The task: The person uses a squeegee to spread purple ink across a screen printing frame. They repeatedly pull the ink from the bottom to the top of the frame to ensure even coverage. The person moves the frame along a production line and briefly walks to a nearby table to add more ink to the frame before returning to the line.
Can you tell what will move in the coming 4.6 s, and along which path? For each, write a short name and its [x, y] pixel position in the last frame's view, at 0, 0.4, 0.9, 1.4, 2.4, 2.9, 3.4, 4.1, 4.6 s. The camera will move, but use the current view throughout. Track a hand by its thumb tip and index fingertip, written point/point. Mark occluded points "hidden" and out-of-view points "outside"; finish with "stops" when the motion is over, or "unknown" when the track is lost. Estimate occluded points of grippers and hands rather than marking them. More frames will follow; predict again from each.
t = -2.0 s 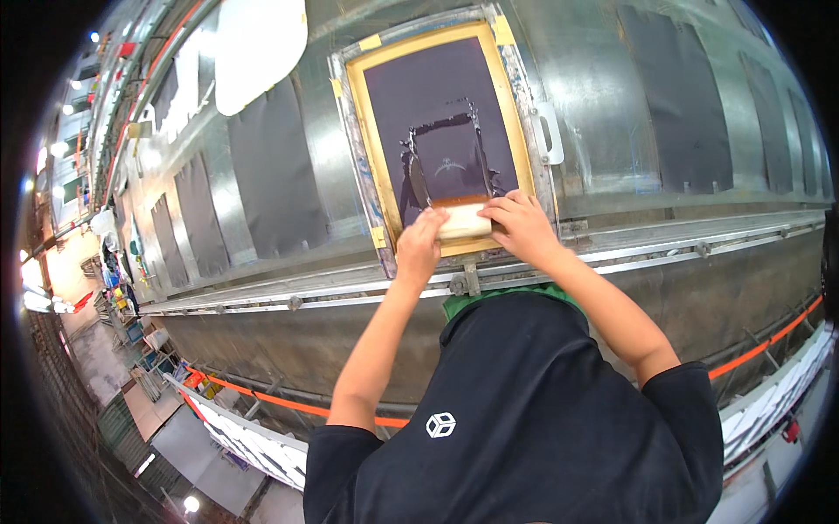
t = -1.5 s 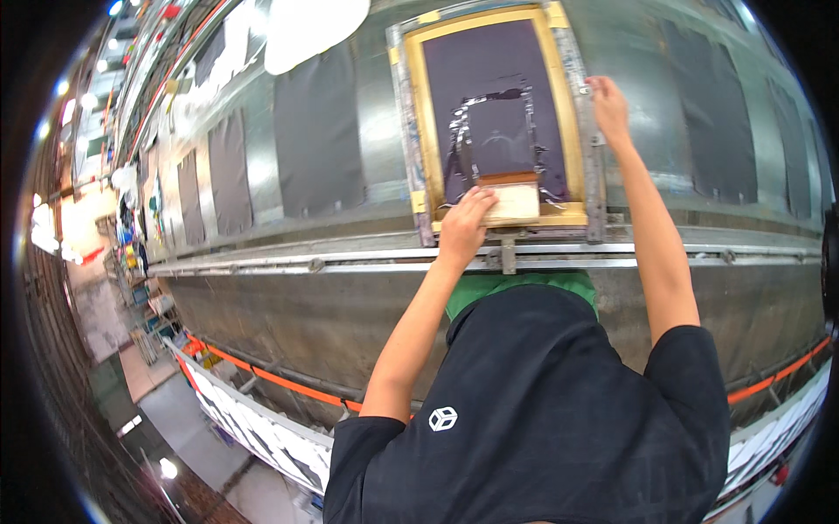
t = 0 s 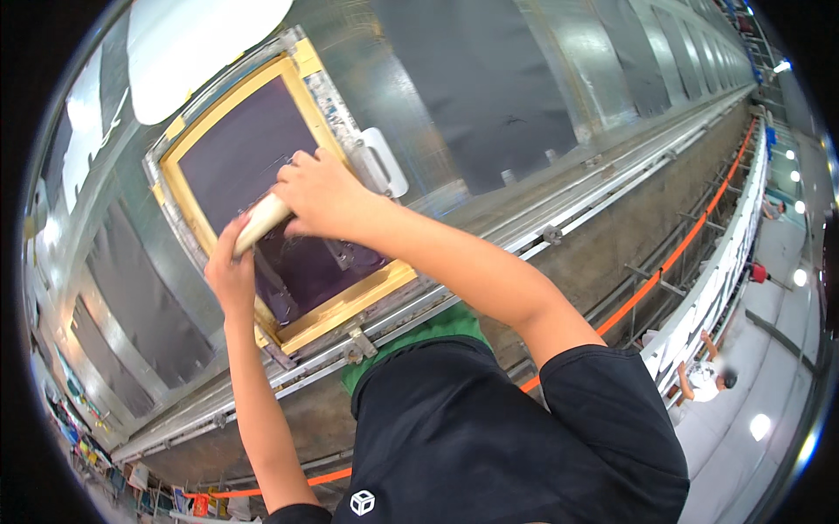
screen printing frame with purple mesh: [278, 199] [278, 199] [278, 199] [280, 192] [162, 304] stops
wooden squeegee with orange blade: [262, 220] [322, 281] [314, 260] [273, 215] [210, 371] [180, 341] [195, 359] [203, 365] [215, 370]
left hand: [244, 248]/[241, 217] [298, 309]/[303, 283] [290, 288]/[297, 261] [259, 243]/[255, 217] [209, 389]/[201, 378] [178, 359]/[171, 347] [190, 375]/[184, 362] [197, 377]/[193, 366] [209, 383]/[205, 373]
right hand: [294, 228]/[288, 194] [356, 279]/[334, 263] [351, 260]/[331, 244] [363, 125]/[360, 115] [187, 258]/[189, 251] [176, 313]/[167, 282] [215, 359]/[199, 348] [222, 367]/[206, 354] [190, 238]/[191, 229]

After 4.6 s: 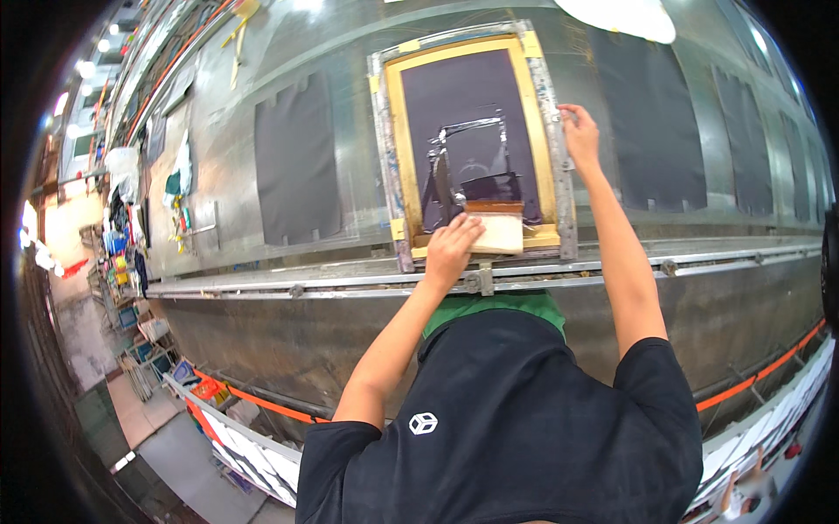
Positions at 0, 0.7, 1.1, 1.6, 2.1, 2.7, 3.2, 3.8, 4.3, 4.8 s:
screen printing frame with purple mesh: [469, 141] [307, 176] [319, 178] [314, 176] [314, 176] [314, 176] [308, 175] [259, 174] [138, 284] [136, 312]
wooden squeegee with orange blade: [494, 229] [318, 256] [315, 237] [309, 212] [301, 180] [283, 219] [302, 207] [254, 236] [147, 297] [148, 361]
left hand: [465, 242]/[481, 226] [304, 273]/[307, 256] [299, 251]/[302, 238] [292, 224]/[297, 210] [285, 192]/[292, 179] [283, 235]/[279, 227] [301, 228]/[293, 211] [248, 250]/[256, 240] [148, 307]/[153, 295] [150, 371]/[153, 365]
right hand: [562, 110]/[560, 105] [368, 143]/[371, 140] [372, 152]/[376, 142] [328, 221]/[319, 205] [320, 186]/[315, 174] [365, 157]/[376, 142] [350, 138]/[351, 133] [258, 150]/[265, 144] [138, 251]/[142, 221] [116, 288]/[117, 278]

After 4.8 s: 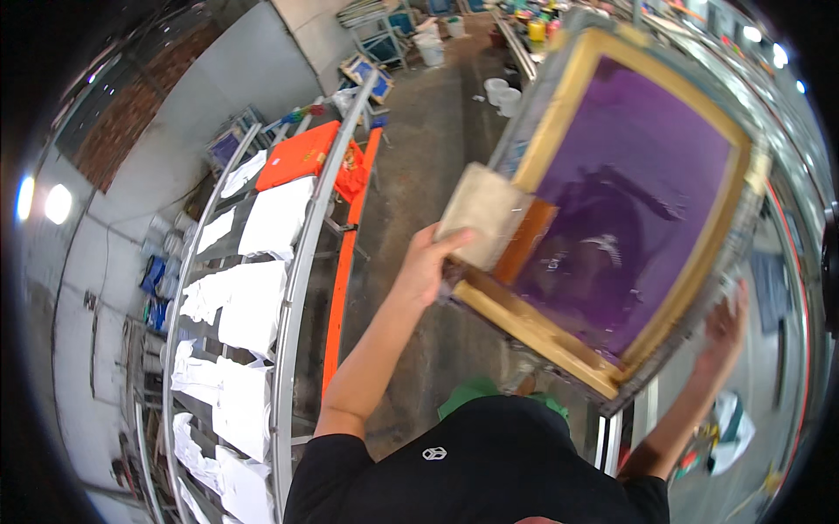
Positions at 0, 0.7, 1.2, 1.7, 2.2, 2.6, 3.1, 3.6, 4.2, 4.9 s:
screen printing frame with purple mesh: [619, 210] [413, 88] [414, 66] [410, 50] [417, 35] [415, 30] [432, 18] [430, 11] [458, 0] outside
wooden squeegee with orange blade: [493, 223] [352, 105] [380, 87] [389, 61] [398, 40] [400, 35] [412, 17] [414, 13] outside outside
left hand: [466, 233]/[469, 223] [340, 95]/[338, 106] [371, 83]/[373, 92] [382, 56]/[384, 66] [393, 35]/[394, 43] [397, 30]/[397, 38] [408, 14]/[406, 19] [412, 9]/[410, 15] outside outside
right hand: [743, 300]/[741, 281] [468, 62]/[467, 62] [452, 37]/[452, 36] [436, 26]/[438, 23] [437, 17]/[437, 18] [432, 11]/[431, 12] [446, 5]/[446, 6] outside outside outside

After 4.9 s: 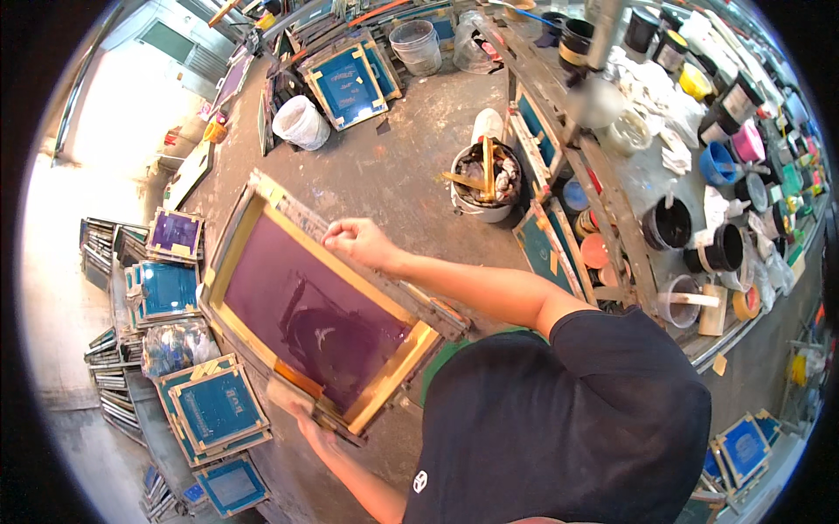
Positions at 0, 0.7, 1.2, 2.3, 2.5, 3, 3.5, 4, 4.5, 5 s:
screen printing frame with purple mesh: [319, 312] [346, 53] [396, 17] outside outside [553, 1] [575, 10] outside [614, 1] outside
wooden squeegee with orange blade: [294, 392] [288, 100] [341, 37] outside outside outside outside outside outside outside
clear plastic bottle of yellow liquid: [556, 1] [556, 1] [556, 1] outside outside outside [571, 36] [548, 92] hidden hidden
left hand: [288, 403]/[298, 397] [282, 103]/[290, 113] [334, 38]/[338, 47] outside outside outside outside outside outside outside
right hand: [331, 244]/[328, 244] [410, 17]/[419, 9] [567, 45]/[600, 56] outside outside outside [564, 35]/[577, 40] [547, 89]/[545, 96] [648, 33]/[654, 35] [682, 27]/[684, 32]

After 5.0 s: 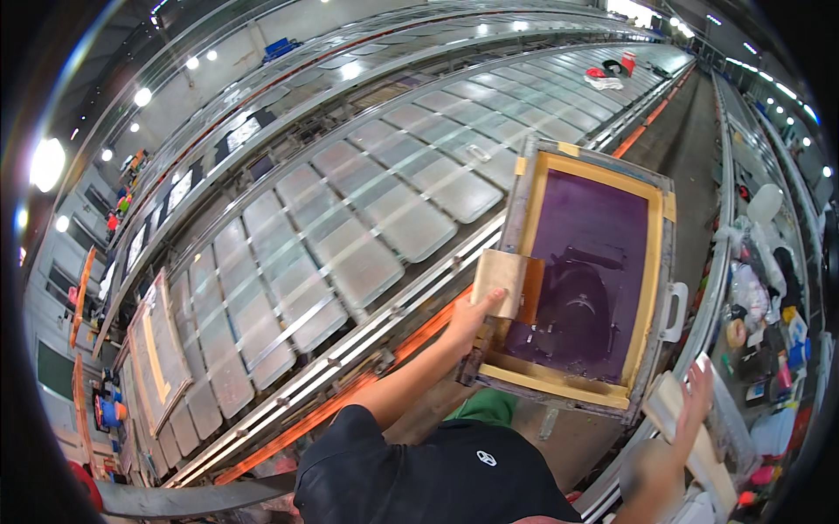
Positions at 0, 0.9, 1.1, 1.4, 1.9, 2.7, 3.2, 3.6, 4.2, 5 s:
screen printing frame with purple mesh: [583, 278] [674, 147] [679, 133] [665, 113] [686, 104] [683, 89] [690, 86] [685, 77] [686, 73] [705, 80]
wooden squeegee with orange blade: [507, 284] [626, 127] [632, 115] [629, 99] [658, 92] [663, 84] [673, 79] [670, 75] [670, 66] [691, 70]
left hand: [504, 283]/[503, 287] [625, 125]/[619, 131] [631, 111]/[627, 120] [630, 94]/[626, 103] [657, 88]/[653, 93] [662, 81]/[659, 85] [672, 76]/[670, 80] [670, 72]/[668, 76] [671, 64]/[669, 67] [691, 68]/[689, 71]
right hand: [708, 364]/[709, 351] [718, 179]/[713, 181] [718, 159]/[712, 162] [698, 135]/[694, 137] [710, 127]/[709, 129] [703, 104]/[700, 105] [707, 99]/[704, 101] [701, 87]/[699, 89] [700, 83]/[699, 84] [713, 89]/[714, 90]

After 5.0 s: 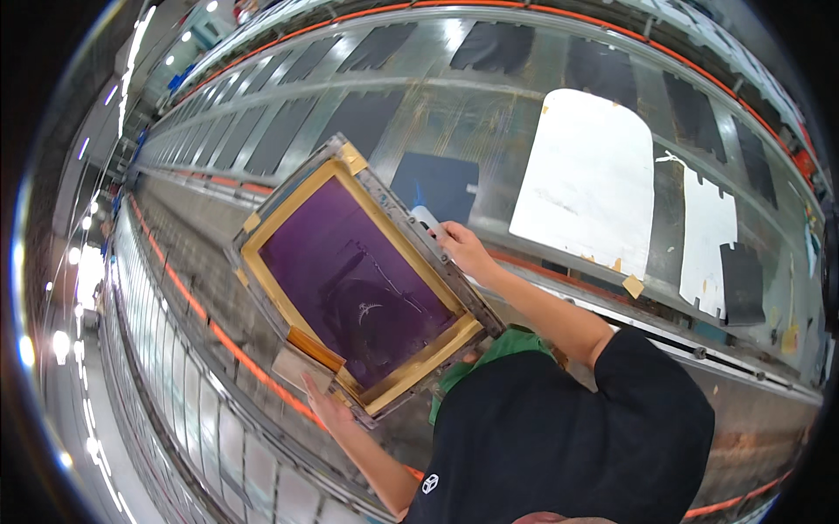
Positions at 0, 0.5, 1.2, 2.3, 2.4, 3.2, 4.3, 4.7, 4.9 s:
screen printing frame with purple mesh: [357, 282] [423, 165] [440, 170] [434, 171] [435, 171] [436, 170] [438, 164] [434, 169] [435, 171]
wooden squeegee with orange blade: [307, 364] [349, 173] [378, 177] [383, 217] [381, 210] [401, 209] [441, 221] [428, 226] [391, 213]
left hand: [305, 375]/[309, 370] [336, 178]/[348, 181] [368, 178]/[372, 183] [367, 220]/[372, 213] [368, 220]/[369, 213] [398, 223]/[396, 221] [423, 219]/[443, 213] [419, 212]/[433, 219] [377, 212]/[390, 206]
right hand: [438, 237]/[432, 231] [500, 158]/[507, 153] [518, 175]/[522, 173] [505, 167]/[509, 168] stops

